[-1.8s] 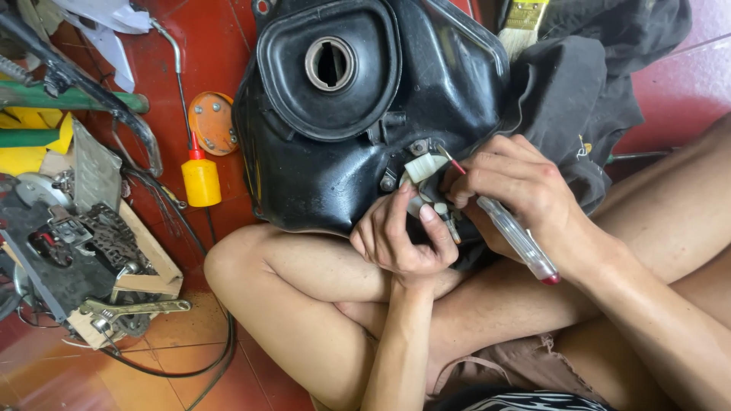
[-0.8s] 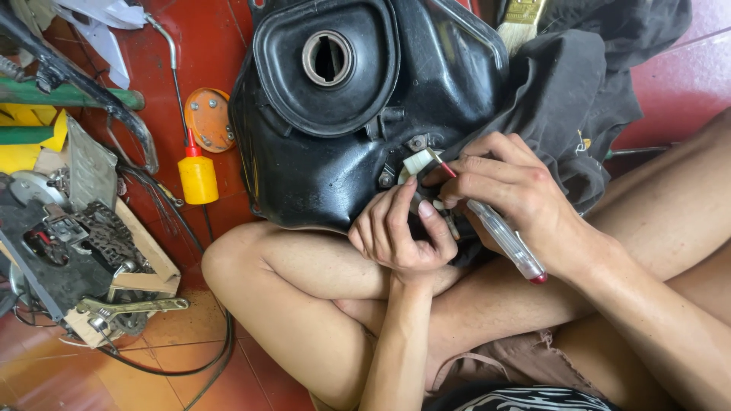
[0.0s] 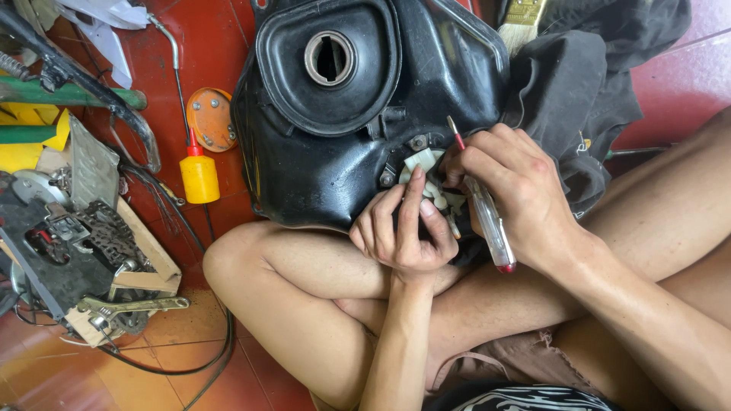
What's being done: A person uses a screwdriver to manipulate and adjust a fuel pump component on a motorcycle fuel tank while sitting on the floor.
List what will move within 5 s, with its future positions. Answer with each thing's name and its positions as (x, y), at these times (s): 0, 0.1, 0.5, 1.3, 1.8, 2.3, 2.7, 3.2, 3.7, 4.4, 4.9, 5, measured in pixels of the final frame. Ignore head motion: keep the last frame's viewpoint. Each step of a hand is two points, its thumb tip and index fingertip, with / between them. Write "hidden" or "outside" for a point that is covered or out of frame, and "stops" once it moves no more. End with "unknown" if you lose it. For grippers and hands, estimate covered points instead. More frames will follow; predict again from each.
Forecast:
clear-handled red screwdriver: (482, 203) (488, 209) (486, 213) (492, 217) (491, 217) (492, 219) (495, 214) (495, 216) (505, 213) (523, 201) (531, 180) (533, 174)
dark grey cloth rag: (568, 103) (566, 102) (555, 103) (562, 101) (560, 103) (561, 103) (562, 104) (564, 104) (562, 104) (554, 105) (519, 109) (516, 105)
left hand: (421, 203)/(416, 172) (420, 202)/(415, 170) (421, 203)/(408, 170) (423, 203)/(410, 176) (422, 202)/(413, 174) (422, 201)/(413, 175) (422, 201)/(414, 175) (423, 203)/(411, 180) (425, 202)/(407, 187) (407, 215)/(400, 207) (407, 223)/(406, 205) (406, 225)/(406, 204)
right hand: (476, 173)/(456, 179) (461, 174)/(455, 185) (443, 204)/(451, 199) (450, 189)/(464, 201) (452, 182)/(464, 201) (451, 189)/(466, 203) (446, 186)/(465, 198) (449, 193)/(468, 203) (457, 184)/(477, 201) (464, 188)/(487, 193) (462, 178)/(491, 182) (465, 176)/(494, 178)

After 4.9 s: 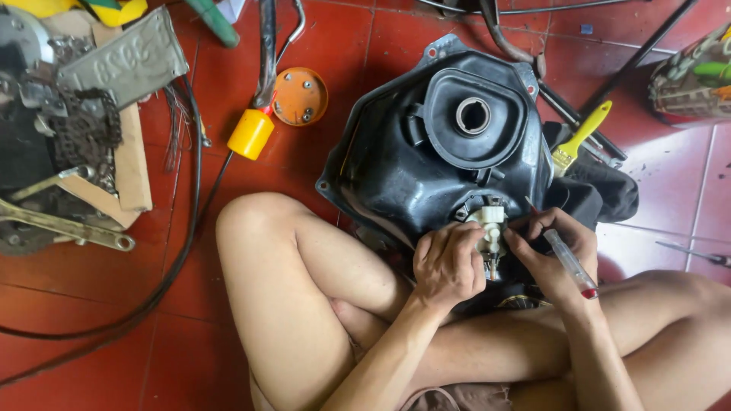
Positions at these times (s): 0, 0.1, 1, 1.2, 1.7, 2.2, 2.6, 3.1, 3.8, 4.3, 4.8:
clear-handled red screwdriver: (563, 251) (565, 248) (566, 256) (569, 254) (573, 273) (554, 280) (545, 293) (545, 285) (533, 318) (518, 366) (499, 359)
dark grey cloth rag: (574, 203) (574, 200) (568, 206) (571, 202) (560, 209) (554, 217) (554, 219) (561, 225) (557, 232) (544, 235) (541, 244)
left hand: (469, 245)/(480, 231) (471, 246)/(481, 229) (468, 242)/(483, 231) (468, 243)/(484, 234) (465, 247)/(482, 239) (457, 247)/(473, 236) (454, 250)/(473, 237) (485, 280)/(478, 262) (478, 293)/(467, 292) (470, 290)/(466, 293) (466, 291)/(461, 297)
right hand: (507, 233)/(534, 242) (508, 233)/(537, 240) (503, 234)/(532, 246) (501, 233)/(530, 243) (519, 231)/(546, 256) (508, 249)/(532, 268) (506, 265)/(522, 281) (495, 266)/(520, 270) (494, 281)/(506, 302) (496, 325)/(492, 342) (472, 327)/(472, 334)

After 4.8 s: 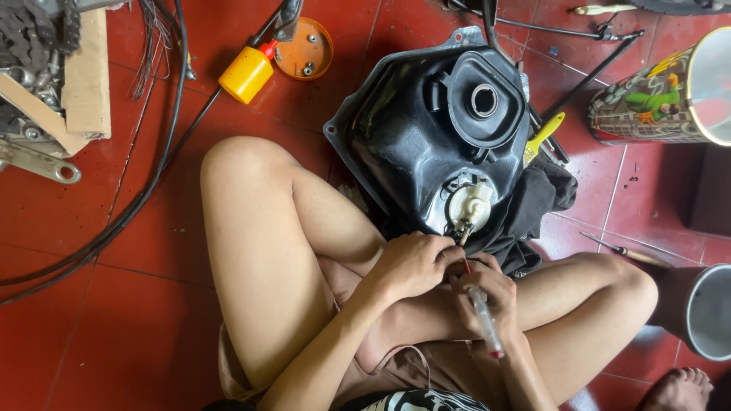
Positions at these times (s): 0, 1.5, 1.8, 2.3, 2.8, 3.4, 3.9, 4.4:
clear-handled red screwdriver: (481, 311) (492, 267) (503, 263) (500, 262) (492, 266) (495, 266) (498, 258) (504, 256)
dark grey cloth rag: (525, 211) (525, 203) (525, 204) (528, 204) (530, 201) stops
left hand: (459, 250)/(449, 258) (446, 243)/(439, 242) (452, 239)/(442, 241) (455, 230)/(448, 235) (456, 247)/(458, 236) (440, 239)/(461, 233) (443, 236)/(452, 235) (453, 231)/(452, 228)
right hand: (457, 284)/(457, 290) (456, 263)/(466, 248) (472, 246)/(475, 242) (474, 244)/(473, 236) (468, 251)/(467, 244) (462, 246)/(469, 245) (464, 243)/(474, 238) (470, 239)/(477, 239)

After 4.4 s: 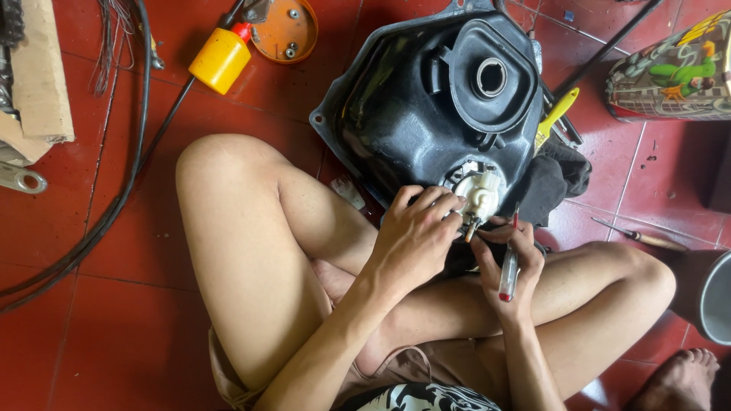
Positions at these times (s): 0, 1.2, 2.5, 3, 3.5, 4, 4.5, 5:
clear-handled red screwdriver: (511, 255) (510, 254) (520, 258) (515, 259) (515, 255) (510, 260) (560, 302) (525, 278)
right hand: (473, 237)/(482, 237) (475, 234)/(483, 229) (490, 229)/(498, 230) (480, 234)/(488, 229) (479, 225)/(488, 227) (477, 240)/(487, 236) (541, 266)/(518, 254) (508, 261)/(518, 263)

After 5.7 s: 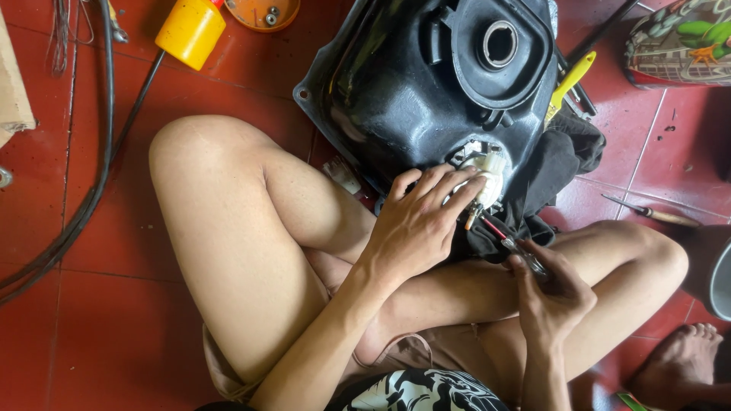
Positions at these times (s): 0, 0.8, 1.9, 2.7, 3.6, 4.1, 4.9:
clear-handled red screwdriver: (513, 247) (509, 246) (514, 250) (521, 234) (497, 247) (506, 250) (547, 268)
left hand: (447, 213)/(482, 180) (453, 201)/(479, 152) (457, 214)/(476, 151) (452, 209)/(474, 156) (460, 212)/(468, 201) (460, 210)/(469, 206) (472, 220)/(470, 203)
right hand: (515, 255)/(528, 242) (509, 249)/(509, 239) (505, 245)/(505, 234) (507, 232)/(503, 225) (479, 248)/(505, 213) (481, 230)/(474, 223) (527, 250)/(530, 243)

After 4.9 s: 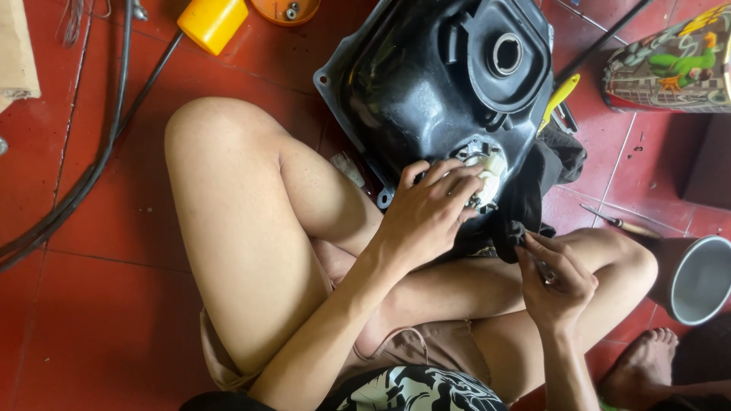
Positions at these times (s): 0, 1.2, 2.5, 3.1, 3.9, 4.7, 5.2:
clear-handled red screwdriver: (539, 263) (542, 219) (529, 206) (530, 214) (527, 217) stops
dark grey cloth rag: (529, 196) (531, 180) stops
left hand: (475, 213)/(475, 196) (475, 187)/(471, 139) (478, 210)/(471, 140) (481, 210)/(472, 145) (483, 209)/(475, 146) stops
right hand: (521, 246)/(525, 239) (518, 206)/(520, 202) (515, 192)/(510, 185) (522, 206)/(523, 194) (514, 209)/(514, 199) stops

